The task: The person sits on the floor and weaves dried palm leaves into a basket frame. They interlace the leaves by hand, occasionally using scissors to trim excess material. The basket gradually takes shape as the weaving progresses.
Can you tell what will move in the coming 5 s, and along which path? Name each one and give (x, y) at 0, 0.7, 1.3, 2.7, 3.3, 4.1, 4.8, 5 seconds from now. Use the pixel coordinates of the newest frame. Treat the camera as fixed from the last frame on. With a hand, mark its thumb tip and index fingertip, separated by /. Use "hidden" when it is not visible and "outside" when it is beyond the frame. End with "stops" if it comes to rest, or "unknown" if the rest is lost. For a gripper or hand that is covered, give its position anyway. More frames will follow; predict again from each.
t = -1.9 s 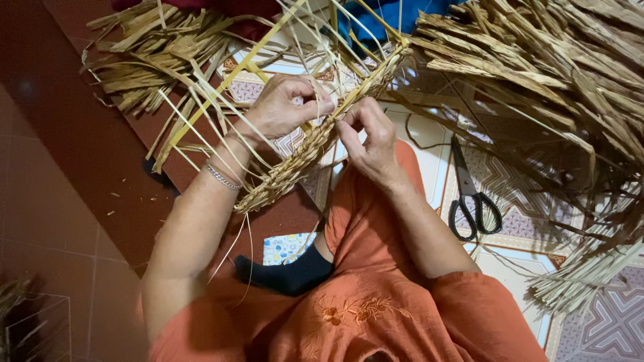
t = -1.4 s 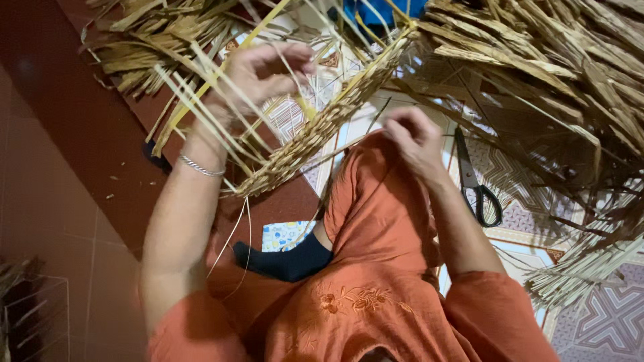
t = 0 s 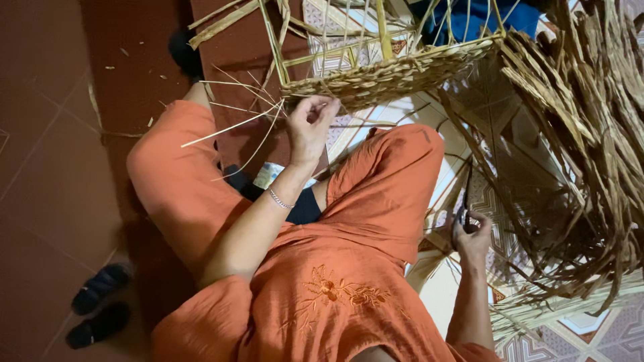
black-handled scissors: (466, 206) (397, 172) (376, 146) (468, 215) (508, 243) (508, 243) (443, 234) (435, 235)
brown dried leaf strip: (509, 121) (509, 121) (509, 121) (509, 121) (507, 152) (462, 159) (480, 181) (481, 185)
thin tan leaf strand: (347, 123) (309, 130) (309, 121) hidden (385, 155) stops
left hand: (335, 103)/(332, 102) (307, 109)/(312, 112) (302, 114)/(307, 116) (346, 133)/(356, 116) (344, 124)/(350, 117) (353, 125)/(361, 122) (397, 150)/(402, 144) (397, 156)/(401, 154)
right hand: (452, 217)/(470, 211) (409, 188)/(388, 168) (395, 169)/(362, 163) (430, 237)/(446, 221) (449, 166)/(455, 159) (413, 166)/(415, 163) (434, 244)/(445, 245) (426, 255)/(439, 252)

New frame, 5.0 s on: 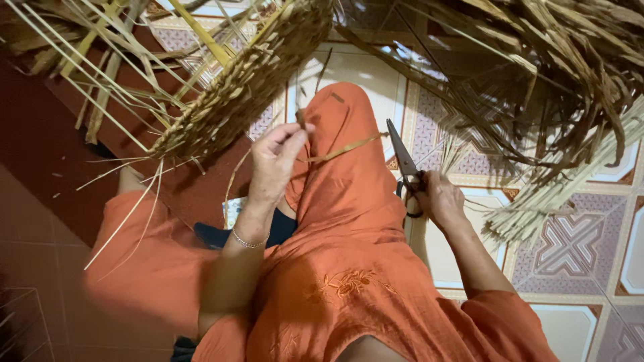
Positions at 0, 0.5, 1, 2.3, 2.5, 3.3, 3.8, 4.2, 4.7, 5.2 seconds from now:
black-handled scissors: (408, 171) (432, 174) (381, 182) (435, 170) (421, 181) (417, 161) (411, 149) stops
brown dried leaf strip: (322, 157) (324, 157) (325, 162) (363, 141) (356, 126) (353, 122) (255, 90) (290, 143) (319, 122) (321, 115)
left hand: (302, 134)/(307, 129) (306, 135)/(309, 131) (313, 135)/(316, 134) (354, 147)/(350, 141) (344, 133)/(341, 131) (349, 128)/(351, 123) (252, 83)/(247, 75) (296, 134)/(296, 128) (328, 207)/(333, 204) (317, 193)/(328, 185)
right hand: (416, 190)/(428, 181) (431, 182)/(433, 167) (403, 201)/(375, 170) (445, 188)/(425, 158) (440, 203)/(412, 173) (424, 174)/(404, 162) (409, 167)/(421, 143) (372, 132)/(363, 136) (320, 90)/(306, 87) (311, 56)/(299, 49)

